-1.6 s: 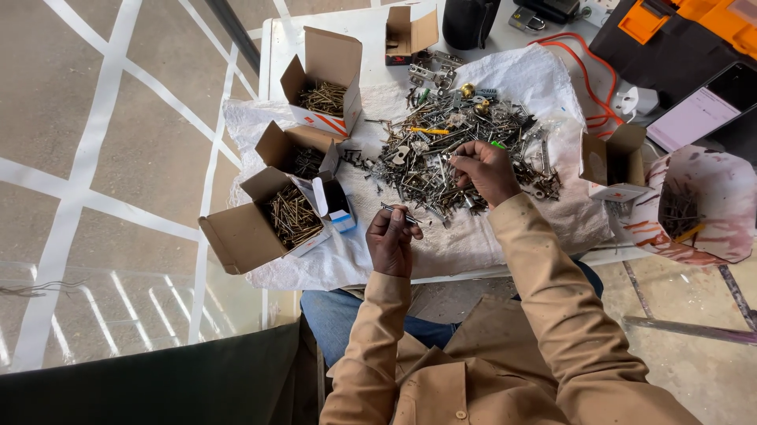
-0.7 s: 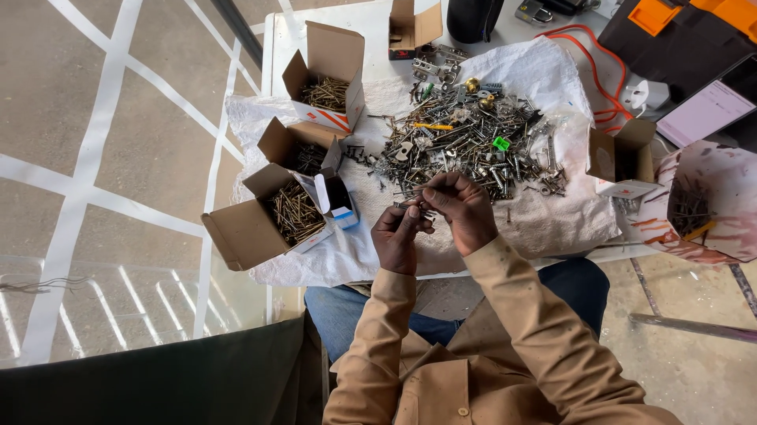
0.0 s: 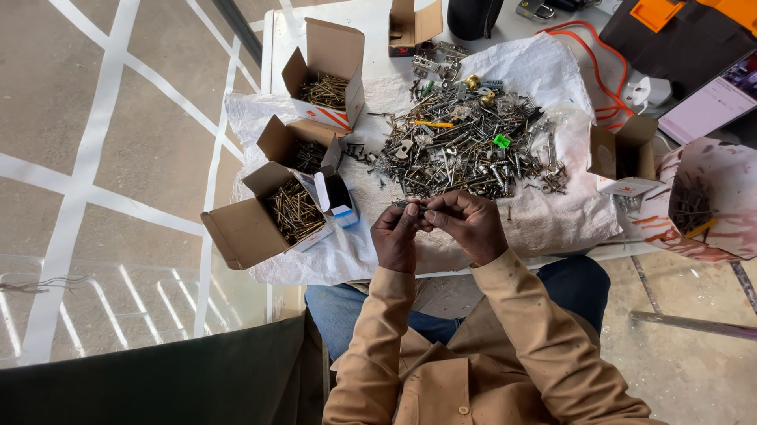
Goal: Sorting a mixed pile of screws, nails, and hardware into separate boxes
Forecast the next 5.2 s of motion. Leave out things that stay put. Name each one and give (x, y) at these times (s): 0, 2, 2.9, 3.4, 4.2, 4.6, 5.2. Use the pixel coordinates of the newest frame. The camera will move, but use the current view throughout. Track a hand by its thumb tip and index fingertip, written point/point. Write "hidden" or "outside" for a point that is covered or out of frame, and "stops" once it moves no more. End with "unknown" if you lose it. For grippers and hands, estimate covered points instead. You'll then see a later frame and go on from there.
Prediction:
right hand: (423, 212)/(427, 205) (665, 223)/(649, 220) (665, 221)/(673, 221) (484, 185)/(487, 171) (526, 172)/(530, 175) (530, 171)/(540, 169) (528, 171)/(538, 165)

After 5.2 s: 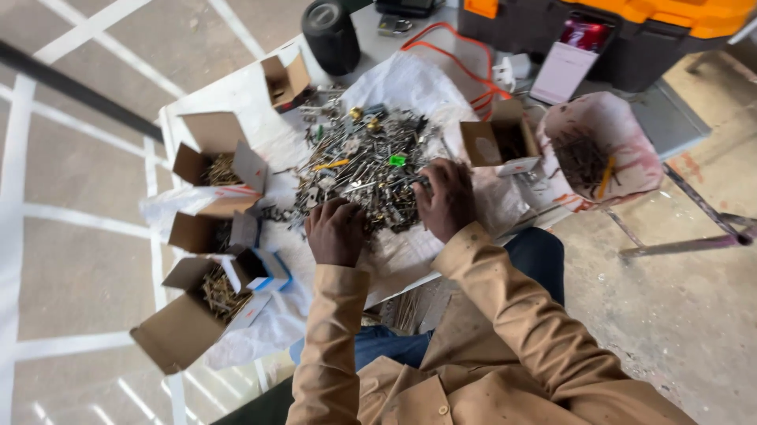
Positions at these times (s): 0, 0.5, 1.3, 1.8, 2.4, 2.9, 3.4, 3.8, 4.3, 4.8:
left hand: (363, 212)/(356, 206) (356, 230)/(354, 218) (357, 232)/(355, 221) (354, 233)/(355, 226) (343, 230)/(349, 225) (350, 216)/(353, 212) (354, 206)/(355, 205) (335, 216)/(338, 213) (314, 230)/(311, 225) (316, 234)/(310, 233)
right hand: (415, 185)/(422, 177) (539, 142)/(542, 135) (609, 40)/outside (612, 37)/outside (602, 37)/outside (576, 19)/outside (570, 16)/outside (581, 31)/outside (462, 179)/(471, 170) (414, 193)/(414, 185)

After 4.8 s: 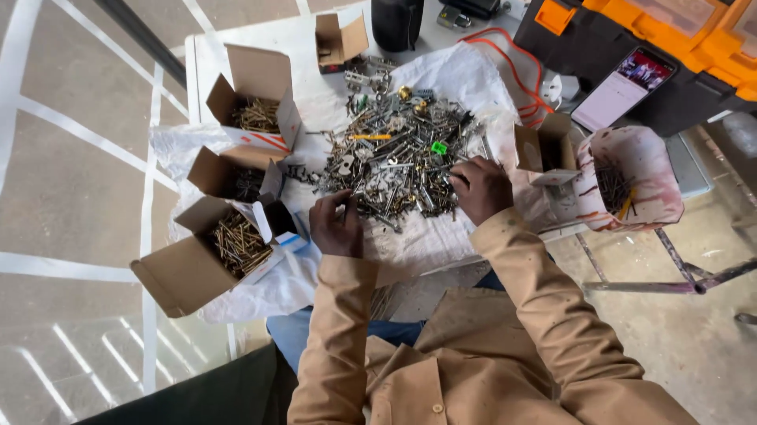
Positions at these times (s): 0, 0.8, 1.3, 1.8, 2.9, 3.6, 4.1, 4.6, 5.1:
short yellow pencil: (371, 137) (371, 137) (371, 137) (371, 137) (375, 156) (387, 177) stops
a few steel nails: hidden (375, 218) (335, 207) (339, 205) (353, 209) (359, 210) (352, 207) (422, 216) (655, 179)
left hand: (355, 199)/(350, 196) (381, 211)/(379, 205) (330, 200)/(347, 212) (338, 198)/(347, 216) (356, 198)/(356, 217) (364, 200)/(357, 216) (353, 201)/(351, 214) (379, 213)/(377, 223) (383, 212)/(383, 231)
right hand: (453, 180)/(455, 172) (384, 226)/(379, 219) (381, 168)/(379, 158) (378, 170)/(380, 168) (389, 161)/(387, 155) (390, 193)/(392, 186) (354, 214)/(353, 205) (430, 226)/(421, 226) (662, 200)/(665, 198)

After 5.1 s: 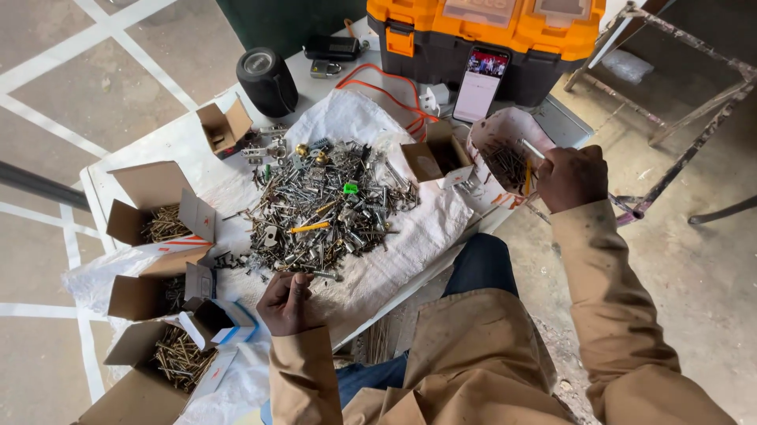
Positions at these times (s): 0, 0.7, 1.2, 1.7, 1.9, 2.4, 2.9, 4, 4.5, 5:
small bunch of steel nails: hidden hidden hidden hidden hidden hidden (275, 275) (266, 280) (266, 285) (264, 287)
left hand: (302, 274)/(311, 290) (293, 275)/(304, 283) (277, 280)/(290, 298) (273, 282)/(288, 300) (272, 283)/(287, 300) (271, 279)/(286, 295) (271, 272)/(269, 270) (264, 273)/(273, 277) (261, 275)/(272, 279) (260, 282)/(274, 284)
right hand: (545, 166)/(548, 162) (419, 197)/(422, 195) (308, 202)/(305, 198) (303, 214)/(302, 208) (304, 220)/(305, 213) (296, 234)/(294, 228) (280, 263)/(282, 259) (300, 196)/(298, 186) (328, 249)/(319, 241) (339, 241)/(337, 232)

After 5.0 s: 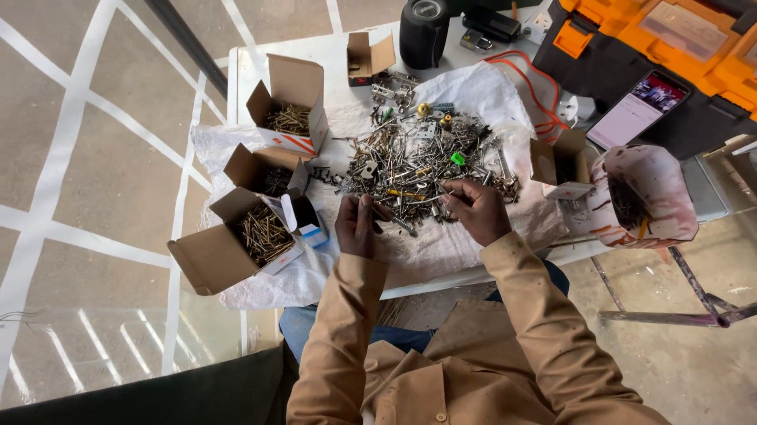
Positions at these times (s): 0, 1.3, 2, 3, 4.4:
small bunch of steel nails: (364, 203) (391, 223) (393, 233) (386, 229) (383, 230)
left hand: (364, 197)/(373, 205) (392, 224)/(391, 221) (390, 229)/(389, 227) (386, 229)/(384, 229) (382, 230)/(382, 234)
right hand: (444, 194)/(443, 186) (400, 226)/(397, 215) (430, 208)/(432, 199) (390, 231)/(390, 230) (423, 190)/(417, 191)

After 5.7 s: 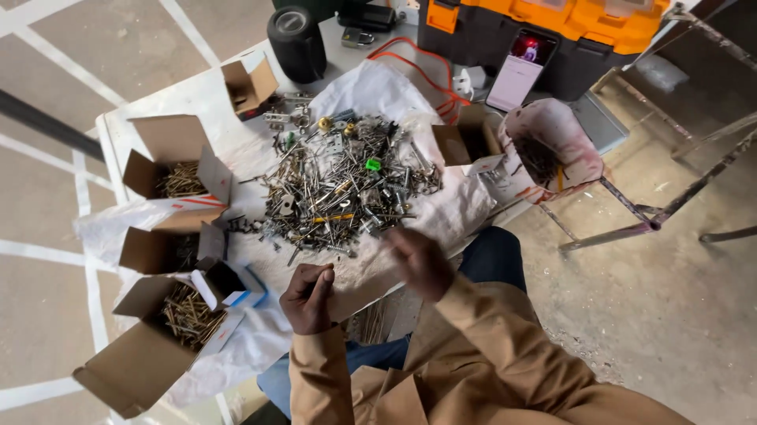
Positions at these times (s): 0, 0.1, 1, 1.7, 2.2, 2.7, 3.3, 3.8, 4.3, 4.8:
left hand: (331, 270)/(329, 268) (332, 271)/(330, 269) (324, 270)/(324, 272) (319, 269)/(320, 271) (310, 264)/(305, 256) (304, 267)/(304, 263) (305, 266)/(305, 262) (308, 267)/(308, 261) (309, 266)/(311, 268) (307, 268)/(311, 278)
right hand: (394, 245)/(385, 244) (447, 208)/(441, 210) (358, 252)/(359, 248) (324, 235)/(327, 228) (307, 264)/(305, 262) (349, 185)/(357, 174) (358, 187)/(361, 185) (337, 233)/(335, 232) (307, 265)/(307, 265) (317, 270)/(316, 271)

